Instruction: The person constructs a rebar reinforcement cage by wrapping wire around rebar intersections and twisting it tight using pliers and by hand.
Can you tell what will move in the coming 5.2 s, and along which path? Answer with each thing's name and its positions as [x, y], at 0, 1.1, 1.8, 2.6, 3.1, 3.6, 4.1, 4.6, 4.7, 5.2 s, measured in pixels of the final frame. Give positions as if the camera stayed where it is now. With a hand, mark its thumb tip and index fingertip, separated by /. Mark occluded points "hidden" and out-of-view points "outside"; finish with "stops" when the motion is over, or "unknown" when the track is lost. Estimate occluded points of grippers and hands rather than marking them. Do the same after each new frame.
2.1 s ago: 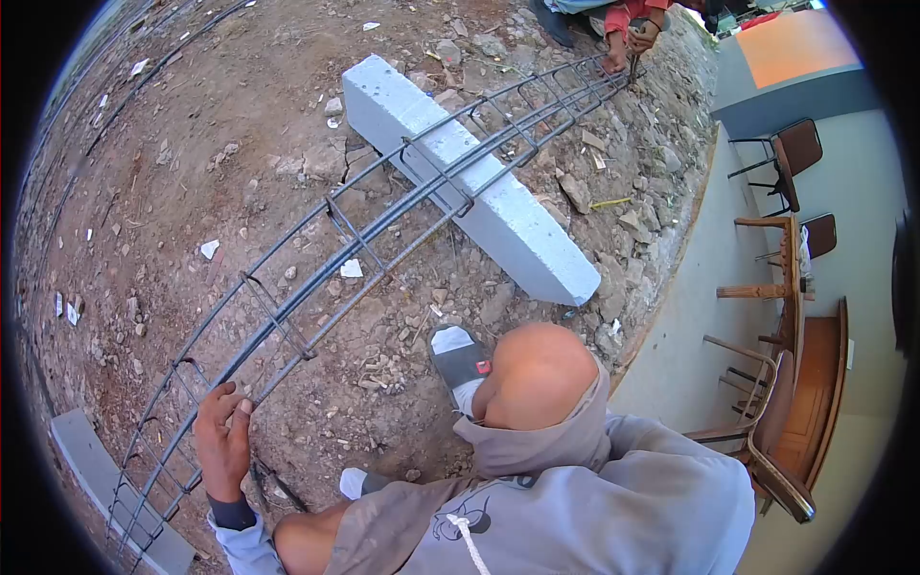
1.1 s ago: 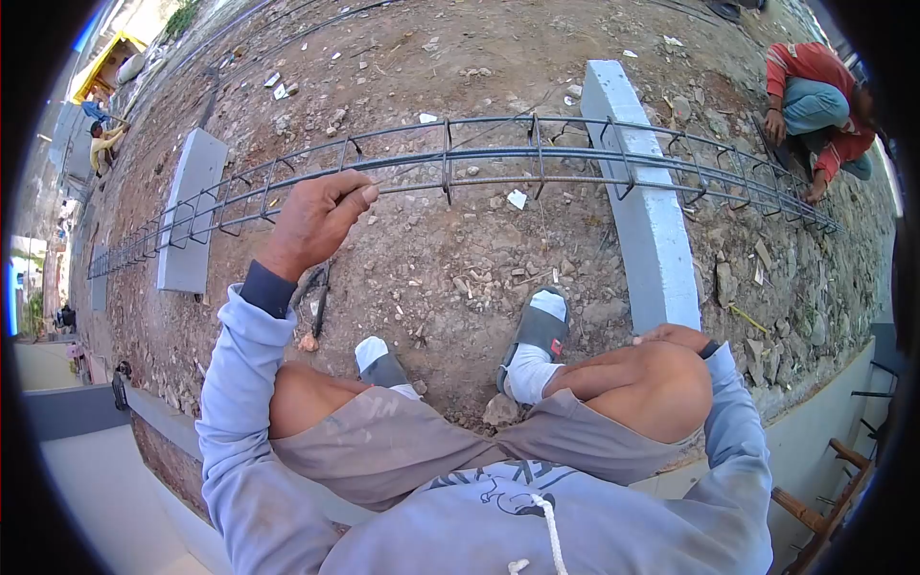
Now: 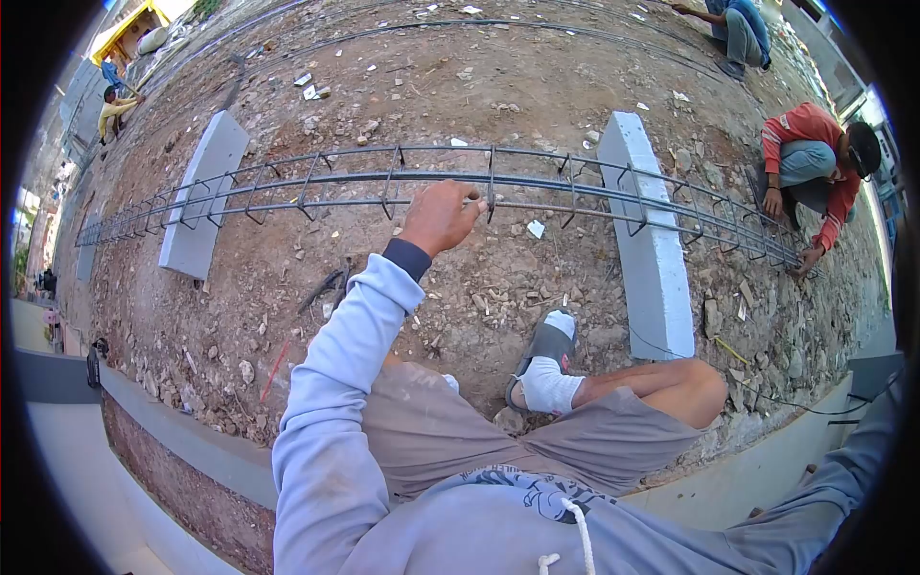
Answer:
thin dark tie wire: [776, 401] [528, 293] [498, 215] [494, 204] [493, 214] stops
left hand: [483, 206]/[472, 198] [496, 203]/[484, 204] [498, 205]/[496, 188] [491, 189]/[493, 194] [489, 213]/[482, 199] [481, 214]/[470, 206] [486, 212]/[480, 212] [479, 198]/[475, 199] [481, 196]/[475, 194] [485, 212]/[491, 204]

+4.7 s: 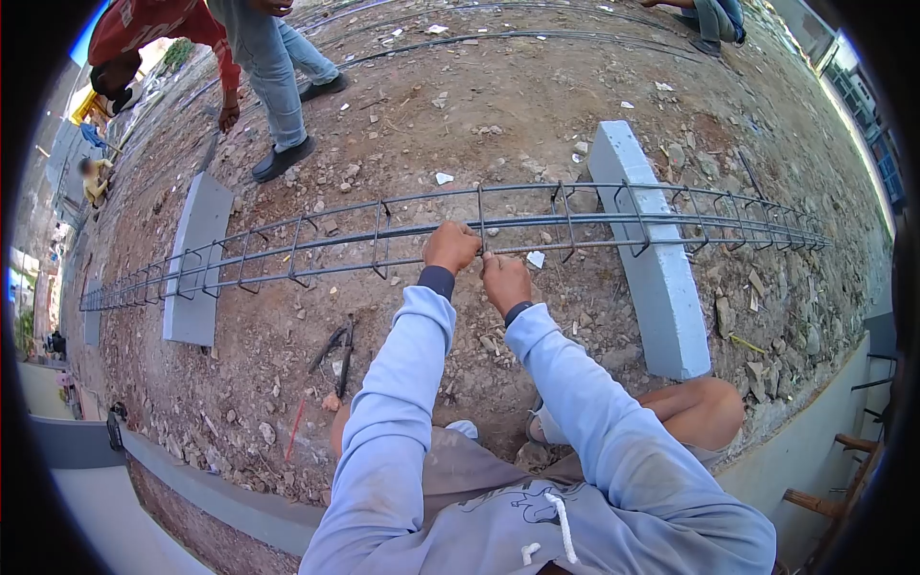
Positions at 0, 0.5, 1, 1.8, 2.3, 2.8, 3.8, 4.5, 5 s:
dark metal pliers: [341, 348] [341, 348] [341, 348] [329, 350] [321, 351] [353, 327] [537, 276] [523, 278] [518, 292]
thin dark tie wire: [482, 254] [484, 261] [479, 267] [493, 290] [488, 278] [485, 272] [487, 267] [554, 398] [562, 405]
left hand: [474, 243]/[468, 241] [480, 264]/[485, 254] [472, 266]/[486, 258] [405, 266]/[402, 266] [360, 332]/[342, 315] [362, 330]/[351, 316] [482, 267]/[489, 271] [487, 271]/[493, 270] [480, 274]/[491, 272]
right hand: [487, 255]/[487, 267] [487, 261]/[487, 268] [485, 274]/[485, 270] [492, 285]/[494, 304] [489, 287]/[494, 278] [488, 284]/[494, 269] [572, 308]/[570, 288] [562, 281]/[553, 245] [547, 323]/[551, 317]

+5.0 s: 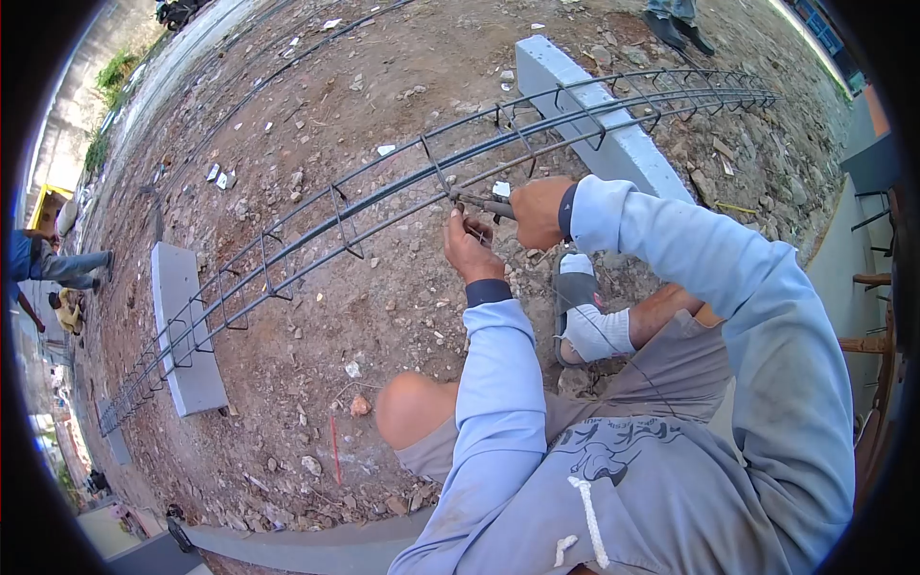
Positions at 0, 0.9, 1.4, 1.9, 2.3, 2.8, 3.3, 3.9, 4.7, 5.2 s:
dark metal pliers: [493, 207] [516, 242] [520, 254] [509, 235] [517, 253] [518, 241] [510, 243] [516, 233] [509, 248] [511, 241]
left hand: [451, 212]/[461, 207] [486, 204]/[490, 208] [476, 207]/[500, 202] [485, 199]/[498, 211] [481, 208]/[504, 203] [483, 201]/[497, 210] [491, 192]/[500, 217] [483, 197]/[499, 198] [482, 197]/[492, 219] [483, 198]/[496, 210]
right hand: [534, 228]/[536, 222] [529, 280]/[542, 256] [528, 258]/[517, 289] [526, 274]/[539, 251] [526, 276]/[522, 290] [535, 284]/[552, 262] [520, 274]/[532, 269] [538, 280]/[557, 238] [512, 285]/[512, 293] [528, 276]/[544, 256]

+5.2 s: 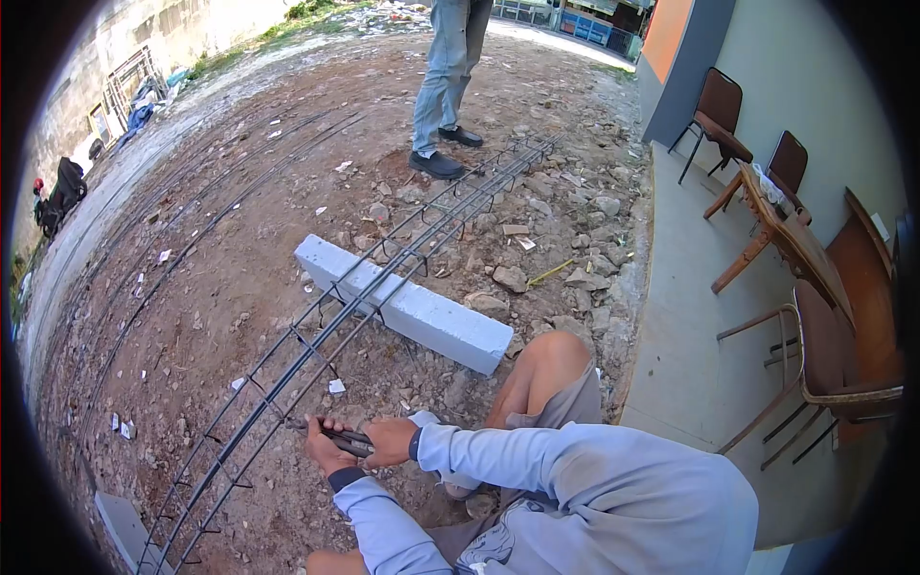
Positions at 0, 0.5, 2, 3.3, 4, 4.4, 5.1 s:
dark metal pliers: [342, 438] [349, 447] [396, 462] stops
thin dark tie wire: hidden hidden [382, 391] [331, 362] [334, 364] [335, 367] [325, 359]
left hand: [307, 415]/[320, 420] [291, 426]/[311, 422] [320, 369]/[314, 371] [327, 361]/[323, 354] [324, 364]/[329, 365] stops
right hand: [367, 460]/[374, 437] [349, 460]/[363, 471] [376, 387]/[369, 386] [335, 365]/[336, 363] [337, 366]/[341, 364] [337, 365]/[343, 365] [322, 360]/[339, 370]

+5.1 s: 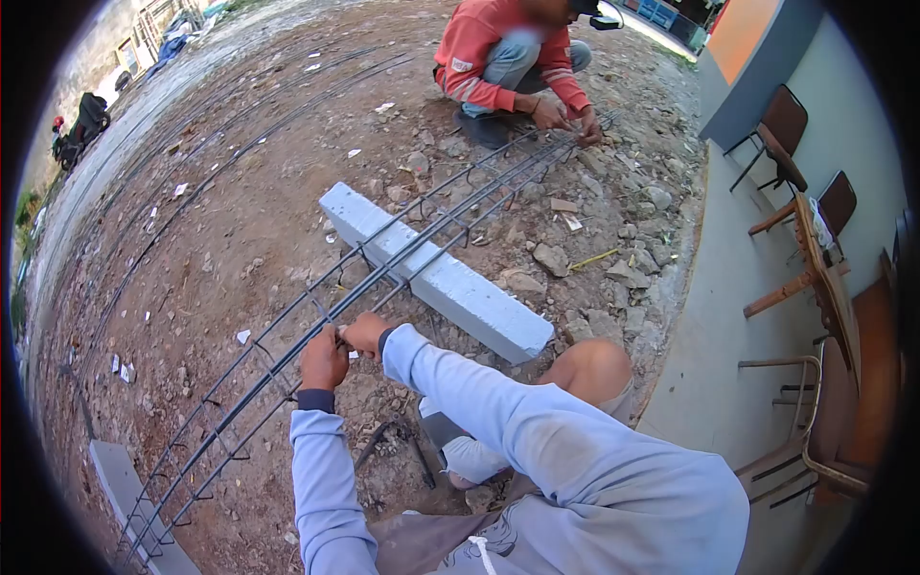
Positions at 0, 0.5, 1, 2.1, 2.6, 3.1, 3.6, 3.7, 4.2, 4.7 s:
dark metal pliers: [402, 443] [402, 443] [402, 443] [402, 443] [402, 443] [368, 452] [376, 429] [376, 425] [402, 394] [397, 348]
thin dark tie wire: [341, 333] [343, 338] [346, 340] [338, 345] [356, 350] [447, 369] [491, 418] [497, 420] [474, 421] [452, 408]
left hand: [345, 343]/[337, 340] [340, 341]/[325, 326] [329, 341]/[316, 328] [335, 357]/[331, 342] [340, 361]/[336, 344] [404, 423]/[377, 415] [397, 435]/[375, 427] [389, 430]/[371, 426] [371, 367]/[374, 363] [360, 353]/[359, 338]
right hand: [338, 334]/[355, 347] [342, 335]/[355, 352] [344, 336]/[351, 352] [344, 347]/[350, 341] [365, 355]/[370, 356] [447, 369]/[451, 380] [422, 358]/[421, 384] [420, 370]/[427, 387] [421, 423]/[427, 413] [426, 358]/[409, 326]

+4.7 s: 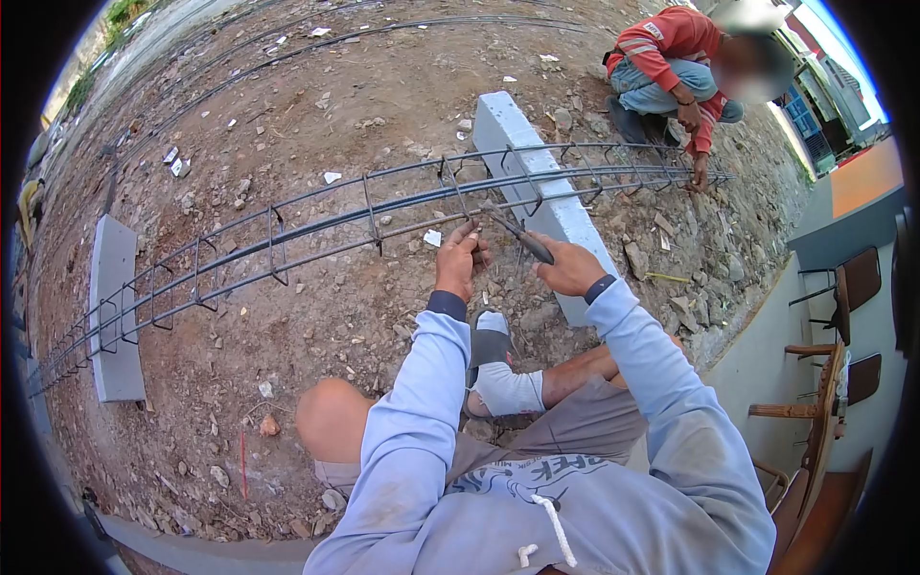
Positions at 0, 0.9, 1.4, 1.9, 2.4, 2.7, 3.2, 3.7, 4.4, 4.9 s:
dark metal pliers: [529, 241] [509, 227] [507, 272] [518, 263] [524, 263] [521, 263] [529, 262] [537, 278] [517, 277] [505, 277]
thin dark tie wire: [526, 328] [523, 329] [541, 347] [579, 351] [578, 346] [575, 341] [659, 380] hidden hidden hidden
left hand: [473, 235]/[475, 223] [475, 237]/[473, 225] [466, 233]/[477, 234] [484, 221]/[495, 218] [496, 224]/[498, 216] [498, 226]/[497, 218] [495, 215]/[500, 225] [499, 221]/[516, 215] [492, 217]/[498, 243] [477, 234]/[499, 233]
right hand: [539, 267]/[536, 234] [550, 245]/[523, 215] [505, 267]/[507, 295] [514, 258]/[528, 281] [528, 256]/[532, 253] [526, 262]/[533, 254] [542, 298]/[552, 278] [522, 282]/[517, 305] [510, 303]/[519, 314] [486, 306]/[491, 321]

